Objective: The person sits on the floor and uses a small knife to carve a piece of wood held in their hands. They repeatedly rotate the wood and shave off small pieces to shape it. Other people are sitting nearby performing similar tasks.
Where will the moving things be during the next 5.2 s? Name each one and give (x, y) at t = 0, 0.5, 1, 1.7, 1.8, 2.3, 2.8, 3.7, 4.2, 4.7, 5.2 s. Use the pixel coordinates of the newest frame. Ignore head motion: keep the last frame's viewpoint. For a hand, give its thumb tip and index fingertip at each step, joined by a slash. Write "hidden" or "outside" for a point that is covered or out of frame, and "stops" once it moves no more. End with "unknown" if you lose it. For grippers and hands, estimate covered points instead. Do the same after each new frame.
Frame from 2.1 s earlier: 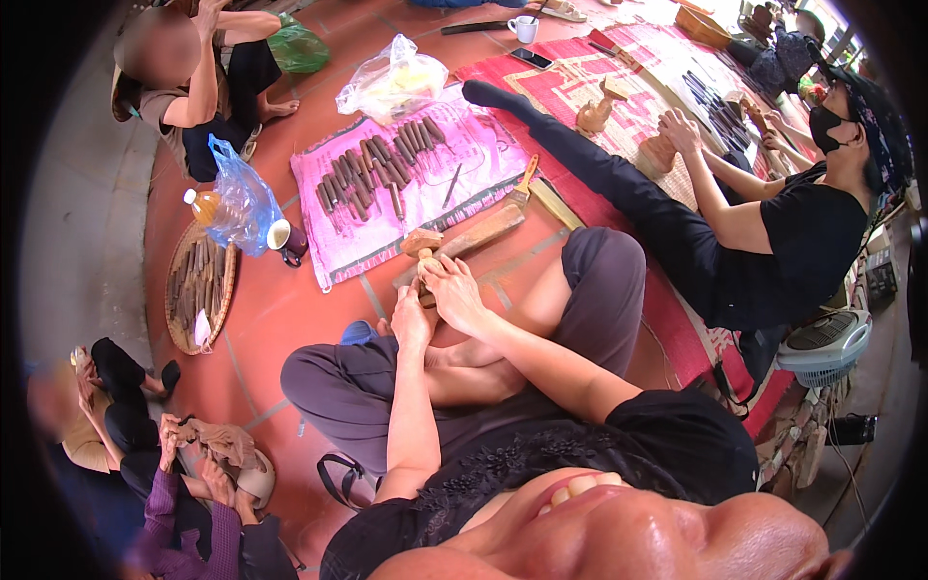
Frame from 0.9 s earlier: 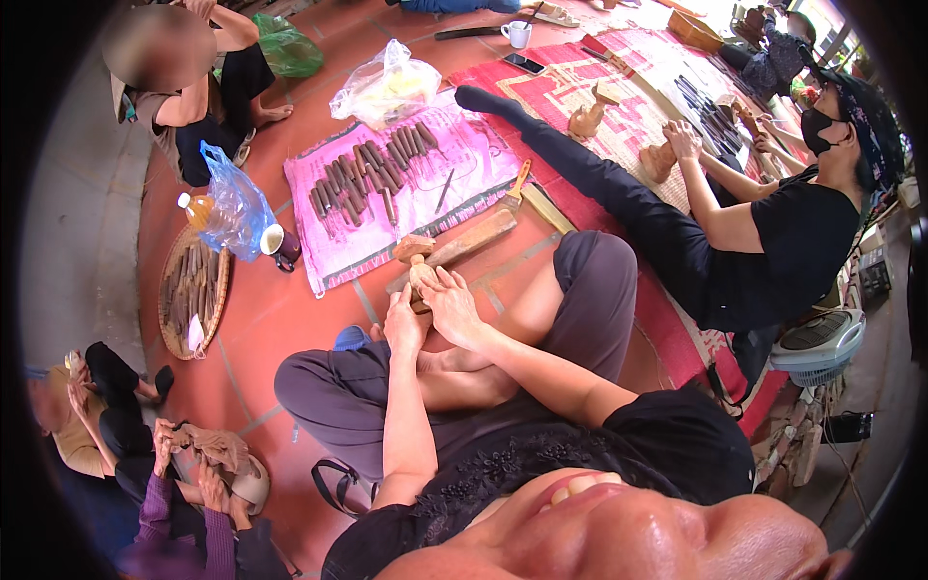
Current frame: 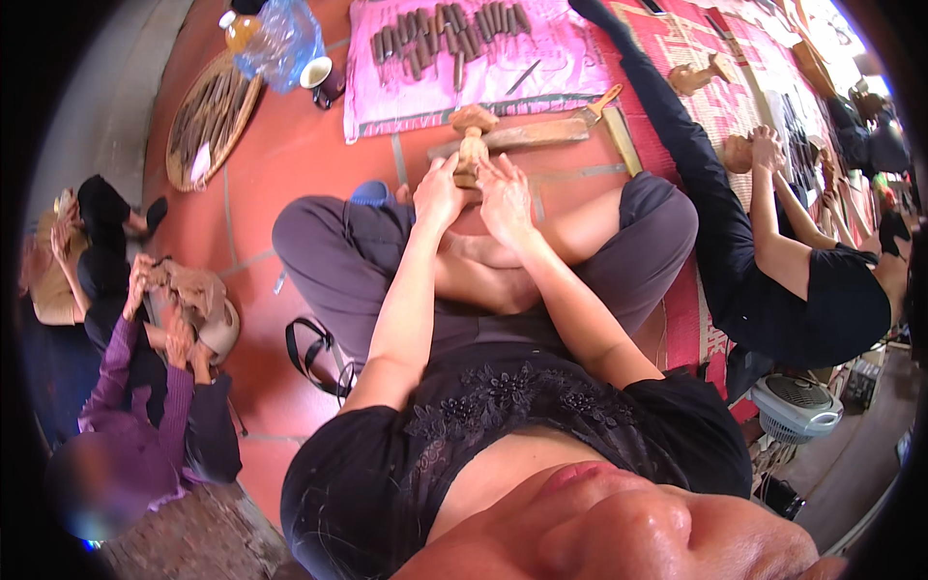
left hand: (476, 193)/(458, 155) (479, 195)/(457, 154) (481, 195)/(458, 153) (479, 195)/(457, 154) (479, 196)/(459, 153) (463, 174)/(457, 137) (481, 195)/(455, 149) (484, 189)/(456, 146) (473, 186)/(452, 150) (487, 188)/(458, 146) (496, 189)/(456, 149)
right hand: (484, 182)/(477, 163) (486, 169)/(478, 151) (486, 155)/(478, 138) (484, 172)/(476, 155) (486, 164)/(478, 145) (489, 155)/(477, 136) (483, 158)/(474, 144) (469, 152)/(472, 146) (468, 157)/(464, 146) (470, 150)/(467, 144) (470, 133)/(473, 135)

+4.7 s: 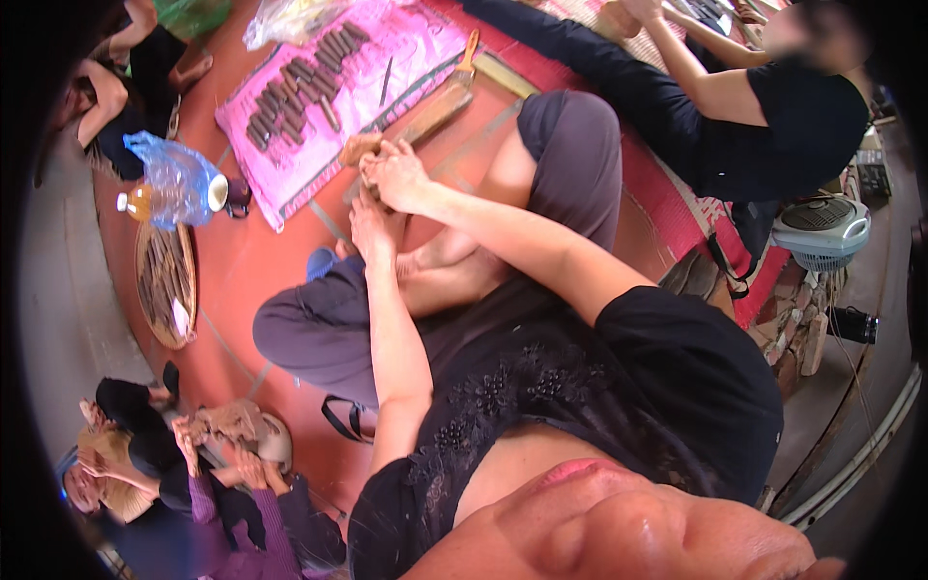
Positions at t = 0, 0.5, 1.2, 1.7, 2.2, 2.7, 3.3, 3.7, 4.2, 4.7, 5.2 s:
right hand: (374, 178)/(369, 174) (365, 164)/(371, 163) (378, 172)/(371, 162) (375, 172)/(366, 165) (379, 170)/(368, 159) (384, 173)/(372, 158) (387, 192)/(373, 177) (381, 182)/(371, 173) (385, 185)/(372, 171) stops

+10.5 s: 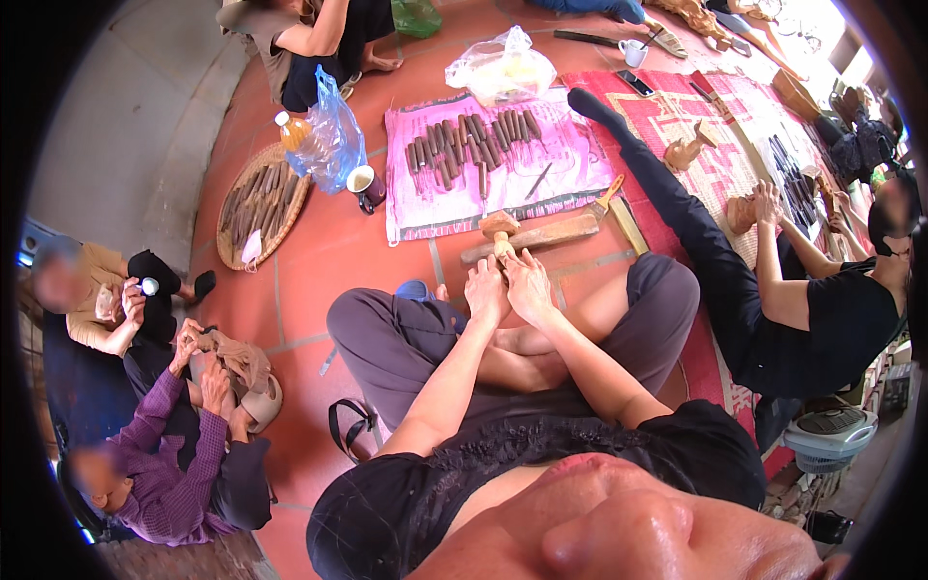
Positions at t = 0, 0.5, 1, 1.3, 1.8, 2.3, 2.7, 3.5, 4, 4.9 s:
left hand: (509, 280)/(491, 257) (507, 282)/(490, 256) (506, 281)/(491, 259) (510, 285)/(495, 258) (512, 283)/(493, 257) (510, 284)/(491, 258) (516, 340)/(508, 328) (476, 268)/(461, 256) (493, 279)/(487, 261) (499, 278)/(490, 263)
right hand: (511, 270)/(505, 255) (509, 269)/(506, 256) (504, 268)/(501, 260) (506, 254)/(502, 240) (506, 253)/(503, 241) (506, 256)/(503, 241) (504, 260)/(503, 238) (499, 256)/(498, 234) (507, 263)/(504, 247) (515, 271)/(509, 257)

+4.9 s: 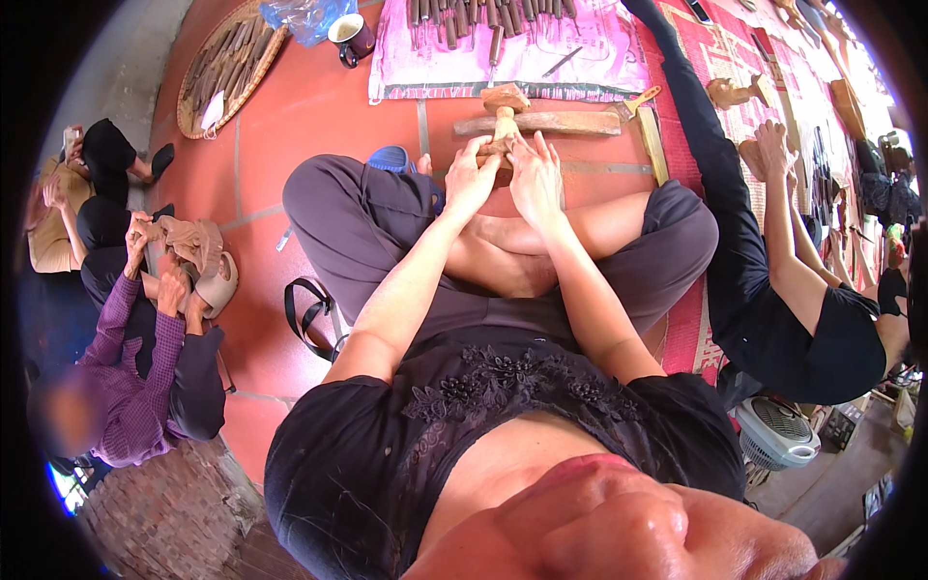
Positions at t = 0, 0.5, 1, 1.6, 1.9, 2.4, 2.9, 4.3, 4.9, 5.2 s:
small carved wooden figurine: (505, 130) (502, 129) (493, 130) (486, 133) (488, 131) (486, 133) (489, 132) (511, 136) (508, 133) (503, 133)
left hand: (496, 157)/(487, 138) (492, 157)/(486, 141) (479, 154)/(474, 138) (472, 150)/(465, 142) (474, 151)/(468, 143) (473, 151)/(467, 143) (479, 152)/(470, 141) (517, 172)/(503, 153) (520, 176)/(496, 149) (520, 176)/(495, 146)
right hand: (516, 153)/(512, 136) (515, 139)/(511, 124) (508, 140)/(503, 124) (501, 163)/(495, 146) (502, 152)/(495, 138) (497, 159)/(492, 142) (500, 141)/(496, 121) (527, 159)/(518, 138) (524, 138)/(520, 126) (521, 147)/(517, 133)

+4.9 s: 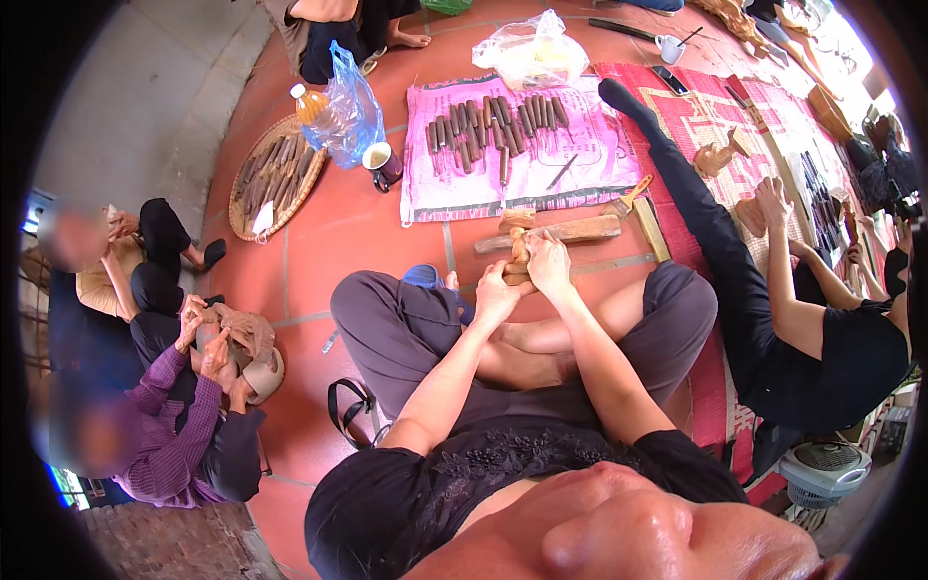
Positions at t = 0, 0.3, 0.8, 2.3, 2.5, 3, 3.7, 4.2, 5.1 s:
right hand: (534, 251)/(530, 240) (532, 259)/(528, 247) (534, 252)/(529, 241) (525, 267)/(523, 259) (531, 253)/(530, 248) stops

